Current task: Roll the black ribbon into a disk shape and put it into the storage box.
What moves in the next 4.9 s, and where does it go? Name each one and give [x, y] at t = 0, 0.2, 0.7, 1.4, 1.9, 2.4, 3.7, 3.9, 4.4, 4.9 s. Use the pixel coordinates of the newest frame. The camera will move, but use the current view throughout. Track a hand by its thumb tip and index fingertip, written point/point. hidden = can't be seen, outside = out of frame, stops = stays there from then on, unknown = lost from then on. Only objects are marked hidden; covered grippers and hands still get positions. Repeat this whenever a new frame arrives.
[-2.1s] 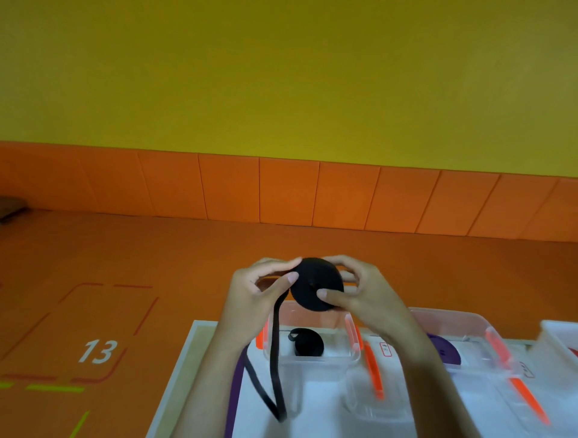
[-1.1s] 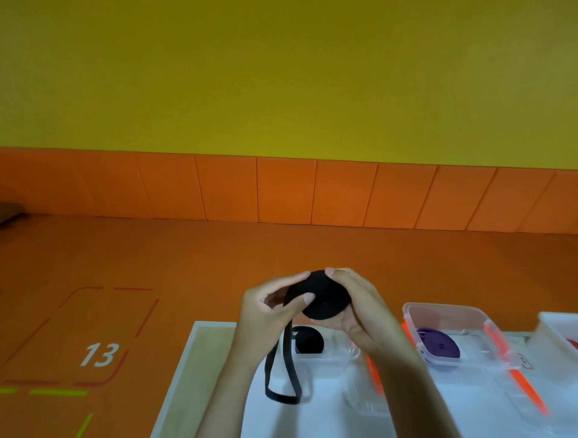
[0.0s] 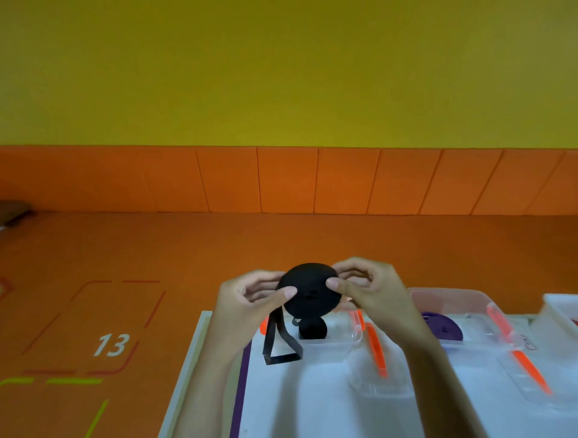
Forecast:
large black ribbon roll: [310, 291] [311, 300] [311, 305] [322, 311] [342, 294] [349, 290] [326, 318] [328, 321] [311, 322] [285, 331]
left hand: [293, 287]/[288, 270] [294, 297]/[290, 281] [298, 310]/[295, 296] [289, 362]/[289, 343] [294, 374]/[298, 363] [267, 354]/[262, 356] [310, 311]/[312, 303] [311, 322]/[309, 308] [298, 322]/[295, 307] [269, 336]/[270, 322]
right hand: [328, 282]/[328, 275] [330, 298]/[327, 278] [323, 301]/[321, 289] [329, 302]/[323, 294] [354, 282]/[349, 277] [357, 281]/[354, 275] [331, 316]/[329, 301] [338, 318]/[336, 304] [312, 323]/[308, 306] [290, 322]/[286, 316]

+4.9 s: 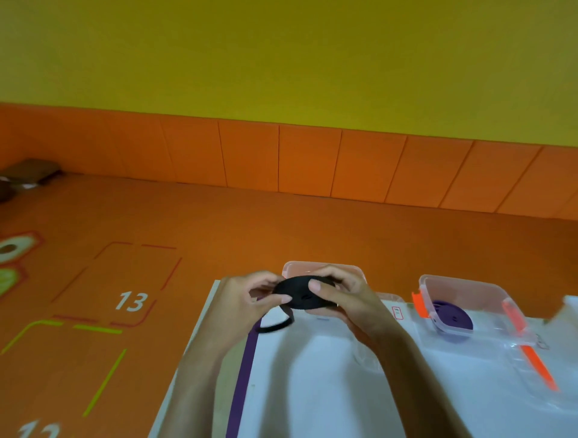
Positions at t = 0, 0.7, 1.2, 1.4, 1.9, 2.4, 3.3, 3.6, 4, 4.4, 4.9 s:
large black ribbon roll: [304, 293] [300, 291] [318, 300] [318, 293] [322, 290] [320, 310] [342, 311] [341, 311] [333, 294] [324, 296] [320, 306]
left hand: [288, 296]/[291, 282] [285, 292]/[289, 279] [305, 299]/[306, 284] [304, 292]/[303, 276] [296, 279]/[285, 283] [297, 296]/[292, 287] [313, 298]/[319, 298] [314, 299]/[314, 299] [318, 282]/[313, 278] [313, 284]/[310, 282] [306, 293]/[303, 296]
right hand: [310, 283]/[305, 280] [310, 294]/[305, 277] [324, 294]/[318, 282] [333, 289]/[331, 278] [330, 278]/[326, 276] [333, 290]/[333, 299] [358, 318]/[363, 319] [355, 321]/[361, 322] [341, 303]/[350, 289] [336, 297]/[337, 298] [330, 300]/[334, 305]

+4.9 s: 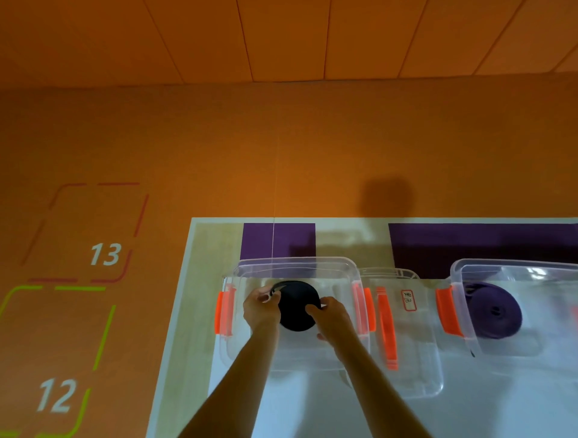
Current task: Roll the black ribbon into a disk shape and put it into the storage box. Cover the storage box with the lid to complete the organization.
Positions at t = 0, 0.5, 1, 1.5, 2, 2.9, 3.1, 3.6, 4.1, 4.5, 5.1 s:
clear lid with orange handle: [389, 329] [389, 329] [389, 329] [389, 329] [396, 364] outside [319, 377] [289, 306] [294, 308] [295, 310] [289, 310]
left hand: [275, 289]/[272, 291] [277, 293]/[268, 284] [294, 340]/[294, 326] [300, 365]/[292, 339] [298, 359]/[295, 341] [264, 382]/[273, 371] [245, 360]/[235, 341] [227, 330]/[216, 334] [233, 321]/[225, 316] [234, 323]/[230, 326] [331, 400]/[335, 364]
right hand: [308, 306]/[317, 303] [311, 305]/[330, 284] [389, 349]/[380, 337] [388, 360]/[399, 337] [389, 372]/[404, 365] outside [330, 401]/[350, 375] [321, 309]/[319, 287] [352, 305]/[363, 296] [357, 305]/[364, 299] [461, 405]/[457, 398]

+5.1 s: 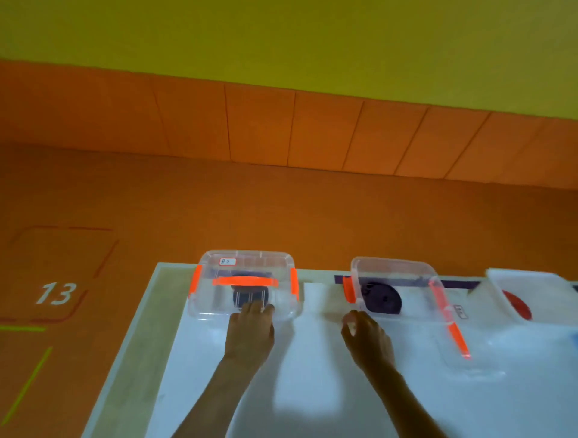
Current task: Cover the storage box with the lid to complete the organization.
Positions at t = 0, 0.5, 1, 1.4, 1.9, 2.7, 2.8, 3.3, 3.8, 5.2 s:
clear lid with orange handle: [459, 340] [459, 340] [459, 340] [459, 327] [488, 368] [442, 307] [421, 293] [397, 289] stops
left hand: [267, 314]/[272, 298] [347, 356]/[352, 338] [391, 339]/[391, 302] [382, 351]/[382, 310] [393, 346]/[385, 307] [379, 305]/[374, 294] [376, 293]/[365, 280] [366, 284]/[365, 265] [360, 292]/[344, 288] [530, 343]/[527, 326]
right hand: [347, 323]/[346, 322] [445, 383]/[445, 385] [471, 348]/[470, 338] [458, 335]/[465, 337] [482, 377]/[489, 375] [452, 323]/[457, 312] [437, 313]/[439, 298] [410, 297]/[408, 285] [436, 288]/[441, 287] outside

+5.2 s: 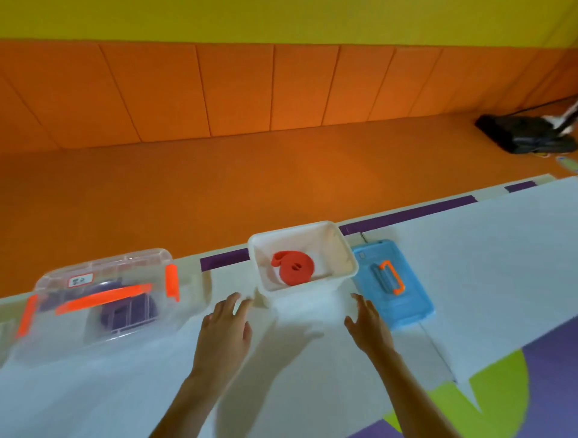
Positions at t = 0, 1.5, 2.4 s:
blue lid with orange handle: [391, 282] [314, 252] [298, 254]
left hand: [245, 324]/[250, 303] [266, 263]/[246, 260] [275, 274]/[254, 270]
right hand: [347, 318]/[354, 294] [333, 251]/[330, 250] [331, 231]/[330, 214]

